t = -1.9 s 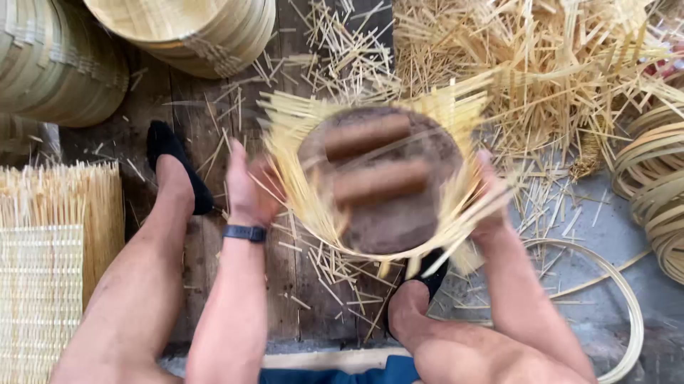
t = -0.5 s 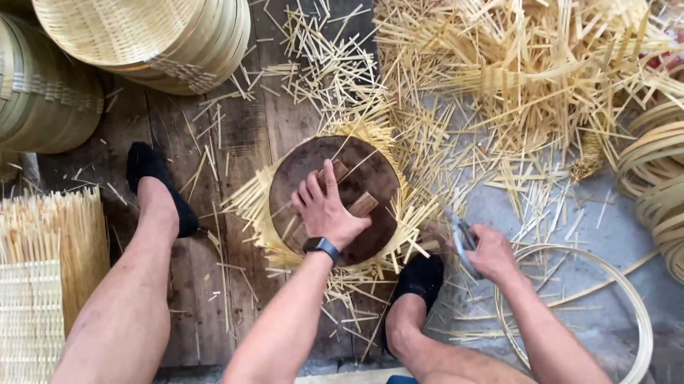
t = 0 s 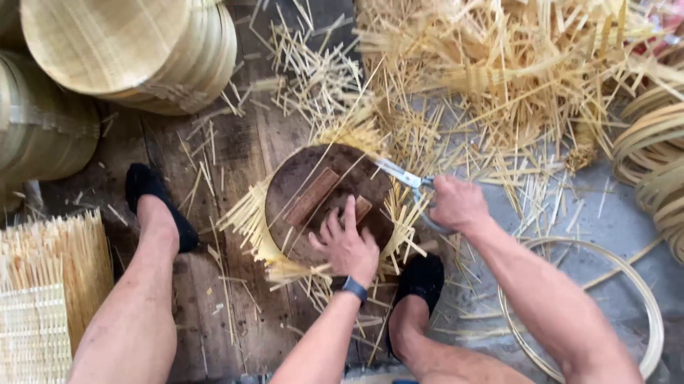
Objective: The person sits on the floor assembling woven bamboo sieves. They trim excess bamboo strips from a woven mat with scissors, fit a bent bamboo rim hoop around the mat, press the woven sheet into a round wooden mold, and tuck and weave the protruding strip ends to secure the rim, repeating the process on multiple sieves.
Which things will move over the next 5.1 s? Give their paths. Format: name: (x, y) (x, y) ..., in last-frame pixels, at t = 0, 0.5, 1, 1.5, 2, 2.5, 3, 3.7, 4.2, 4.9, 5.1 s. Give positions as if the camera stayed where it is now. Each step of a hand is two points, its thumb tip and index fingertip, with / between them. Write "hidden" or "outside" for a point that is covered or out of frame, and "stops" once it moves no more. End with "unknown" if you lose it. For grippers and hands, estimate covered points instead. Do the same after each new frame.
round dark wooden mold with two handles: (331, 206) (340, 207) (341, 210) (339, 208) (341, 213) (344, 210) (343, 216) (340, 206) (339, 211) (341, 218) (336, 225)
round woven bamboo sieve: (331, 208) (340, 209) (341, 212) (339, 210) (341, 214) (344, 211) (343, 217) (340, 207) (339, 212) (341, 219) (336, 226)
gray metal scissors: (415, 182) (429, 184) (434, 187) (432, 182) (428, 180) (420, 172) (411, 167) (432, 177) (437, 178) (418, 178) (410, 184)
frayed band of bamboo trimmings: hidden hidden hidden hidden hidden hidden hidden (408, 163) (410, 170) (408, 202) (425, 201)
left hand: (365, 231)/(350, 197) (357, 240)/(361, 210) (378, 243)/(366, 227) (368, 247)/(349, 240) (383, 215)/(325, 188) (379, 237)/(344, 182) (368, 249)/(352, 187) (339, 249)/(361, 209) (330, 244)/(359, 223) (326, 264)/(355, 239) (365, 215)/(309, 207)
right hand: (439, 202)/(441, 191) (451, 197)/(452, 190) (443, 195)/(456, 191) (448, 195)/(453, 178) (435, 192)/(452, 174) (424, 183)/(449, 166) (418, 179)/(433, 157) (449, 187)/(454, 175) (442, 188)/(458, 173) (432, 183)/(439, 174) (433, 185)/(442, 180)

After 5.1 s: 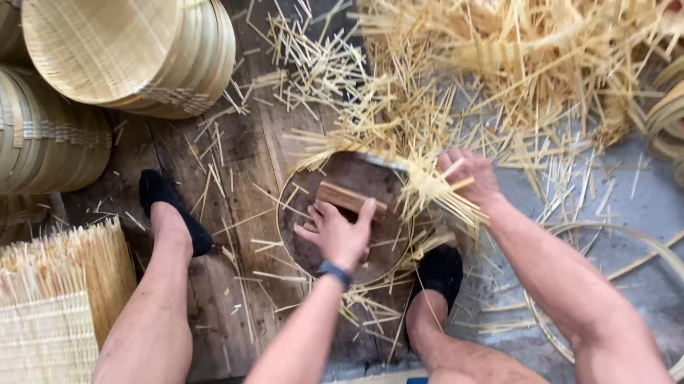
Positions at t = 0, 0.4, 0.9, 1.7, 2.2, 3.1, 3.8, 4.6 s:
gray metal scissors: (417, 171) (423, 165) (420, 166) (418, 166) (464, 110) (504, 151) stops
frayed band of bamboo trimmings: (433, 187) (440, 215) (440, 221) (408, 206) (424, 121) (448, 82) stops
left hand: (373, 205)/(318, 201) (386, 215)/(328, 196) (388, 230)/(338, 190) (366, 262)/(354, 198) (368, 269)/(357, 204) (358, 154)/(346, 159) (273, 208)/(272, 208) (291, 211)/(287, 209)
right hand: (440, 171)/(449, 164) (454, 180)/(456, 168) (449, 183)/(452, 159) (449, 176)/(446, 162) (471, 123)/(484, 115) (403, 201)/(408, 203) (480, 189)/(472, 194) (409, 226)/(412, 218)

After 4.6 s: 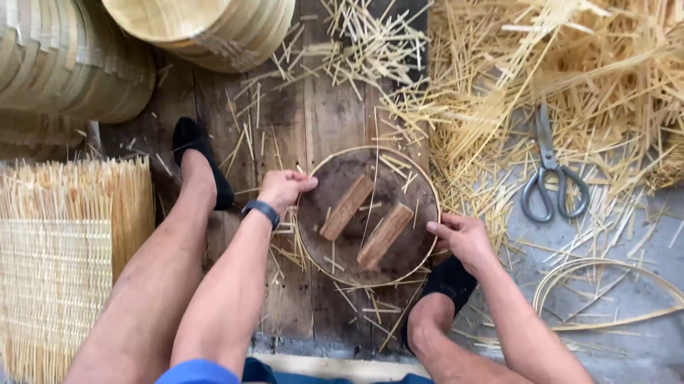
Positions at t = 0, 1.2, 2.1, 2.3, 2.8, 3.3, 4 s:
round dark wooden mold with two handles: (368, 215) (383, 194) (385, 196) (381, 197) (349, 193) (406, 184) (389, 186)
round woven bamboo sieve: (368, 217) (383, 194) (385, 197) (381, 197) (343, 192) (398, 161) (316, 114)
left hand: (315, 186)/(311, 183) (363, 252)/(373, 248) (305, 192)/(324, 190) (317, 224)/(326, 219) (265, 186)/(287, 168) (361, 212)/(348, 176) (203, 75)/(239, 91)
right hand: (431, 226)/(436, 218) (428, 245)/(429, 229) (436, 242)/(434, 235) (428, 246)/(428, 236) (386, 229)/(372, 205) (381, 200)/(389, 175) (416, 224)/(410, 213)

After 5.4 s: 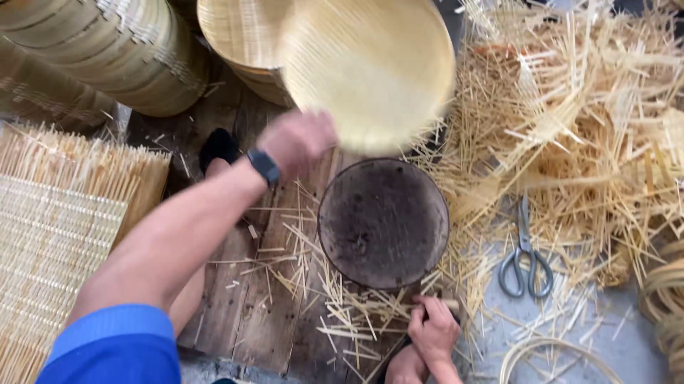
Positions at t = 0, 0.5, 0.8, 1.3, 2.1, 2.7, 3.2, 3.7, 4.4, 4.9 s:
round woven bamboo sieve: (366, 69) outside (276, 1) (271, 26) stops
square woven bamboo mat: (48, 256) (48, 256) (48, 256) (6, 286) (316, 194) (377, 222) (378, 220) (382, 212) (382, 201) (384, 199)
thin bamboo rim hoop: (561, 368) (561, 368) (561, 368) (561, 368) (561, 368) (561, 368) (561, 368) (561, 368) outside outside
left hand: (322, 130)/(331, 126) (282, 65)/(288, 63) (280, 69)/(280, 50) (138, 181)/(118, 134) (267, 285)/(302, 257) (351, 236)/(323, 200) (352, 237)/(323, 201) (366, 287)/(392, 239) (367, 292)/(400, 241) (365, 289)/(400, 238)
right hand: (421, 305)/(417, 299) (424, 305)/(419, 297) (427, 306)/(421, 297) (433, 298)/(428, 291) (443, 285)/(438, 283) (459, 286)/(473, 276) (420, 261)/(451, 243) (428, 263)/(458, 247) outside outside

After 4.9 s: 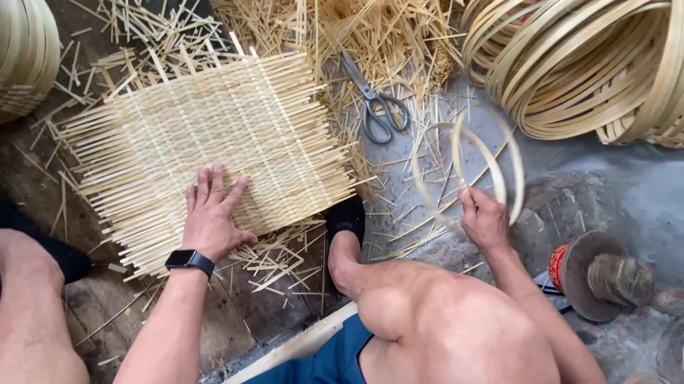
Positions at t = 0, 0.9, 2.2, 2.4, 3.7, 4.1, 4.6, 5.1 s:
square woven bamboo mat: (208, 155) (230, 169) stops
thin bamboo rim hoop: (476, 171) hidden (122, 326) (145, 349) (190, 196) (189, 189) (193, 177) (198, 174)
left hand: (256, 241)/(246, 177) (30, 70)/(111, 84) (95, 99)/(121, 137) (119, 98)/(123, 139) (154, 209)/(143, 200) (156, 207)/(145, 200) (166, 206)/(154, 203) (168, 204)/(160, 202)
right hand: (466, 195)/(464, 193) outside/(362, 31) (339, 24)/(345, 62) (310, 60)/(342, 83) (295, 148)/(291, 133) (291, 148)/(294, 137) (293, 143)/(297, 138) (295, 139)/(299, 134)

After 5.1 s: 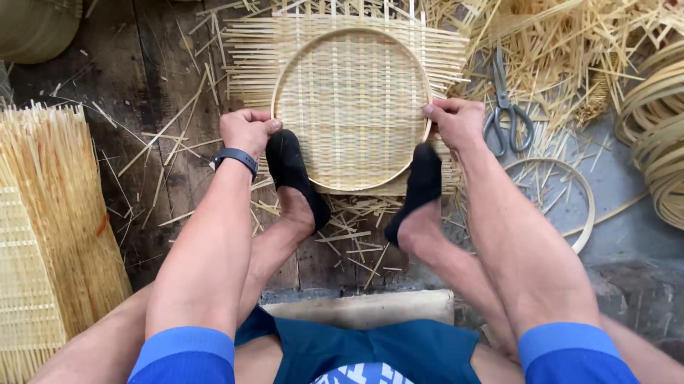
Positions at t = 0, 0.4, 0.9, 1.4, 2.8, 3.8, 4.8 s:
square woven bamboo mat: (347, 105) (346, 99) (354, 108) (362, 103) (365, 106) (354, 126) (350, 133)
thin bamboo rim hoop: (352, 109) (349, 110) (360, 119) (367, 113) (371, 116) (354, 128) (350, 133)
left hand: (278, 122)/(272, 116) (291, 66)/(274, 42) (345, 38)/(343, 34) (352, 29)/(346, 35) (356, 29)/(349, 21) (352, 41)/(329, 58) (295, 61)/(290, 93)
right hand: (426, 106)/(430, 102) (360, 184)/(360, 107) (341, 214)/(344, 159) (365, 190)/(364, 185) (325, 197)/(336, 149) (413, 51)/(416, 65) (343, 48)/(354, 39)

